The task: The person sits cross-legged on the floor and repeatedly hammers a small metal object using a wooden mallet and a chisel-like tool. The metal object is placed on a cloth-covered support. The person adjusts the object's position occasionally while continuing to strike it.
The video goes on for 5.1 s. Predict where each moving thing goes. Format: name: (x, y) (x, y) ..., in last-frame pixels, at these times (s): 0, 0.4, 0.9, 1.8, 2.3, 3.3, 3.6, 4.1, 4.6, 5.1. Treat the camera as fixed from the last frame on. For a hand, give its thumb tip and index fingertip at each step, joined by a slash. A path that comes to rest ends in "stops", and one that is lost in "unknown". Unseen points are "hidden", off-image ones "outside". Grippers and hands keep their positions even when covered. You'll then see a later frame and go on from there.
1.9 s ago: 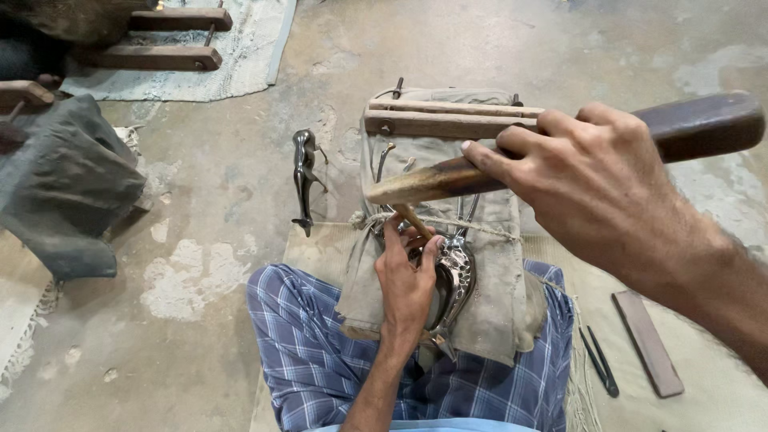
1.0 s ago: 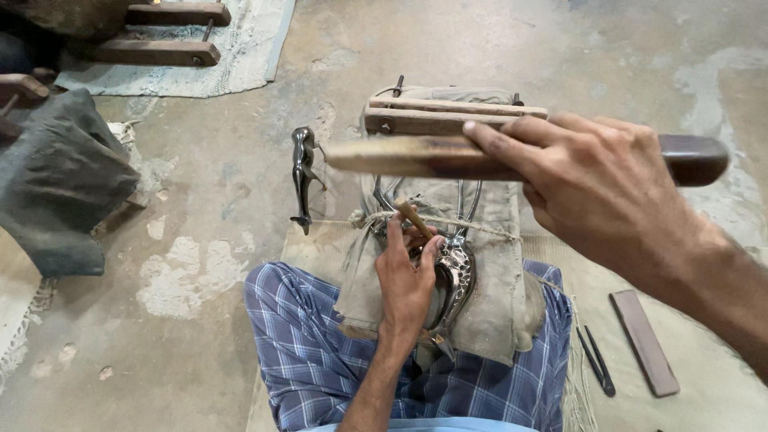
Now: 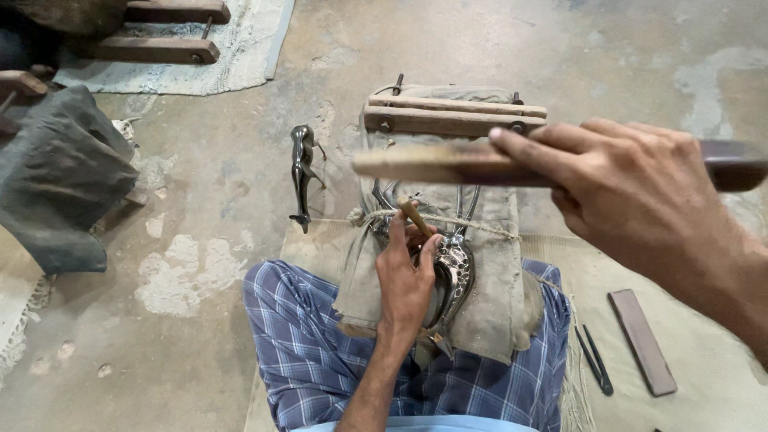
long wooden mallet stick: (564, 166) (576, 164) (585, 172) (582, 191) (611, 218) (620, 220) (625, 217) (620, 206) (625, 222) (621, 228)
small brown-handled chisel: (419, 222) (417, 221) (421, 225) (414, 232) (457, 208) (467, 205) (468, 208) stops
left hand: (435, 239)/(416, 206) (434, 239)/(416, 206) (438, 240)/(409, 206) (435, 243)/(417, 230) (453, 231)/(461, 190) (459, 235)/(470, 192) (458, 234)/(472, 192) stops
right hand: (549, 178)/(510, 142) (564, 169)/(516, 145) (573, 179)/(520, 156) (565, 197)/(507, 170) (511, 266)/(526, 239) (629, 239)/(613, 194) (625, 241)/(625, 179) (616, 245)/(627, 173) (622, 252)/(619, 197) (626, 252)/(610, 206)

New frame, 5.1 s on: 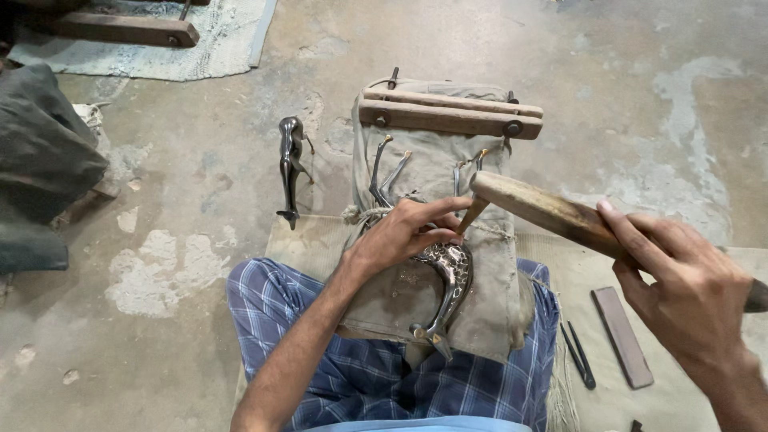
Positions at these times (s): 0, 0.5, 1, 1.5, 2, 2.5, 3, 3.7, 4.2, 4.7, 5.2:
long wooden mallet stick: (618, 236) (620, 242) (628, 244) (635, 221) (650, 243) (661, 265) (620, 332) (616, 299) (671, 296) (638, 298) (660, 286)
small brown-handled chisel: (472, 216) (474, 219) (470, 212) (475, 211) (449, 271) (577, 349) (492, 195) (520, 237) (517, 241) (520, 235) (523, 231)
engraved metal giraffe figurine: (439, 257) (439, 257) (439, 257) (439, 257) (439, 257) (463, 257) (458, 267) stops
left hand: (457, 239)/(476, 201) (457, 244)/(476, 202) (458, 239)/(474, 193) (458, 239)/(474, 194) (458, 305)/(457, 265) (561, 375)/(583, 333) (499, 227)/(511, 188) (495, 255)/(529, 227) (488, 255)/(527, 232) (496, 256)/(534, 225) (497, 253)/(530, 224)
right hand: (621, 259)/(609, 214) (624, 265)/(619, 217) (624, 270)/(617, 213) (632, 244)/(646, 181) (624, 284)/(656, 233) (626, 301)/(656, 271) (550, 334)/(572, 321) (579, 327)/(615, 296) (634, 326)/(679, 279) (623, 330)/(657, 274) (639, 322)/(679, 269)

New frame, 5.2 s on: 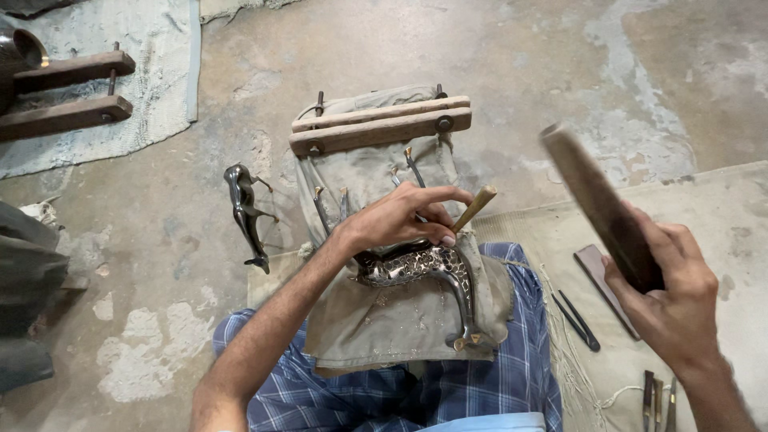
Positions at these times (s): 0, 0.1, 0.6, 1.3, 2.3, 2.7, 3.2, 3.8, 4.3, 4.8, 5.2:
long wooden mallet stick: (616, 228) (605, 229) (611, 245) (603, 249) (617, 251) (587, 269) (569, 272) (586, 285) (589, 279) (589, 259) (613, 263)
small brown-handled chisel: (472, 211) (471, 212) (474, 211) (477, 214) (479, 219) (473, 208) (479, 231) (491, 248) (477, 222) (479, 228) (480, 229)
left hand: (453, 240)/(477, 203) (452, 240)/(476, 202) (452, 239)/(476, 201) (454, 242)/(480, 204) (453, 244)/(482, 209) (454, 235)/(478, 193) (455, 249)/(481, 222) (457, 256)/(491, 237) (454, 244)/(479, 210) (453, 246)/(480, 218) (455, 247)/(480, 219)
right hand: (607, 267)/(628, 207) (609, 263)/(627, 207) (610, 274)/(620, 215) (599, 276)/(610, 217) (591, 288)/(615, 227) (588, 309)/(602, 263) (533, 317)/(542, 303) (568, 310)/(591, 299) (563, 314)/(595, 281) (599, 298)/(608, 241) (607, 297)/(637, 235)

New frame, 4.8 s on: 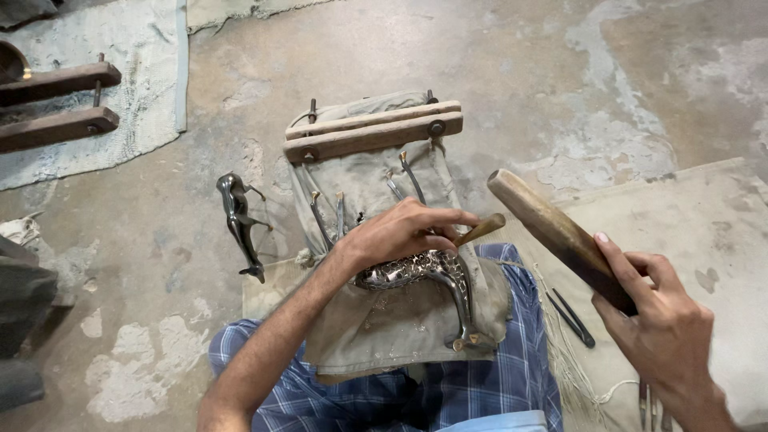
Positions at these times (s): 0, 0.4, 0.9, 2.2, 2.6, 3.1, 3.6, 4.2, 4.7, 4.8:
long wooden mallet stick: (584, 258) (607, 260) (611, 258) (599, 268) (589, 273) (585, 282) (584, 293) (580, 296) (626, 279) (597, 285)
small brown-handled chisel: (478, 230) (479, 231) (483, 230) (485, 233) (485, 231) (484, 235) (491, 248) (490, 233) stops
left hand: (453, 249)/(479, 220) (455, 249)/(479, 221) (458, 249)/(481, 218) (456, 248)/(483, 220) (455, 248)/(484, 220) (460, 254)/(485, 225) (457, 254)/(489, 237) (465, 248)/(490, 223) stops
right hand: (595, 295)/(602, 240) (603, 294)/(629, 233) (596, 296)/(628, 238) (593, 299)/(618, 246) (594, 312)/(608, 252) (574, 318)/(599, 259) (590, 324)/(612, 278) (574, 330)/(600, 273) (602, 305)/(649, 258) (610, 311)/(621, 265)

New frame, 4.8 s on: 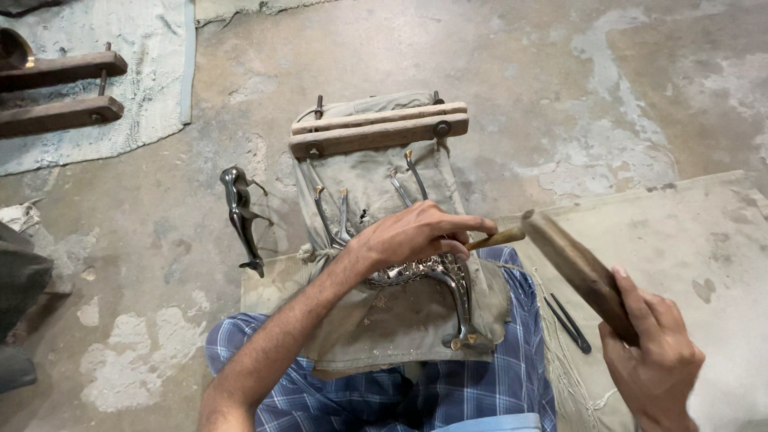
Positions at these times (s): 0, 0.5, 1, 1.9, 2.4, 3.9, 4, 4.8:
long wooden mallet stick: (598, 292) (616, 293) (627, 297) (614, 297) (622, 304) (418, 320) (434, 310) (533, 209)
small brown-handled chisel: (496, 239) (497, 239) (501, 238) (501, 240) (501, 241) (360, 230) (360, 227) (385, 247)
left hand: (466, 250)/(495, 227) (469, 250)/(499, 226) (468, 250)/(498, 226) (469, 255)/(498, 229) (468, 256)/(495, 229) (385, 266)/(356, 221) (384, 264)/(357, 218) (406, 265)/(377, 232)
right hand: (609, 318)/(623, 272) (604, 316)/(640, 270) (599, 319)/(649, 271) (591, 324)/(633, 275) (589, 325)/(643, 277) (426, 368)/(443, 338) (441, 367)/(450, 331) (539, 237)/(505, 191)

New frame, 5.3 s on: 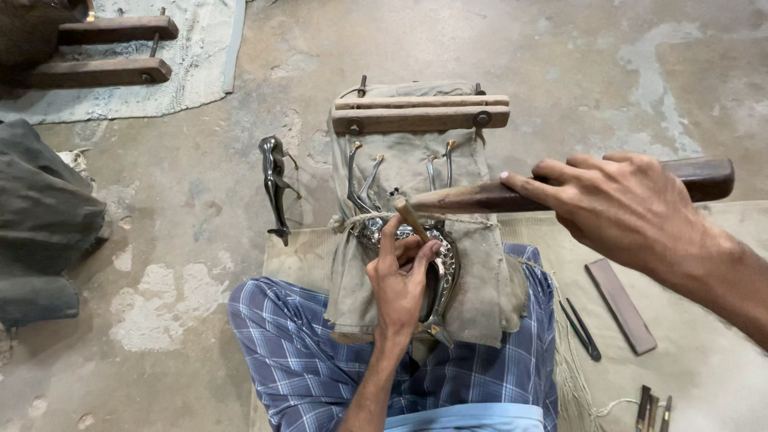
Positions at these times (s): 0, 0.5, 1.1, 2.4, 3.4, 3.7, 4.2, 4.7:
long wooden mallet stick: (570, 192) (552, 165) (557, 160) (581, 173) (532, 154) (575, 169) (532, 147) (557, 152)
right hand: (563, 205)/(508, 175) (540, 180)/(491, 141) (547, 180)/(495, 144) (567, 193)/(520, 152) (548, 178)/(503, 142) (561, 179)/(518, 154) (548, 170)/(503, 132) (537, 163)/(492, 132)

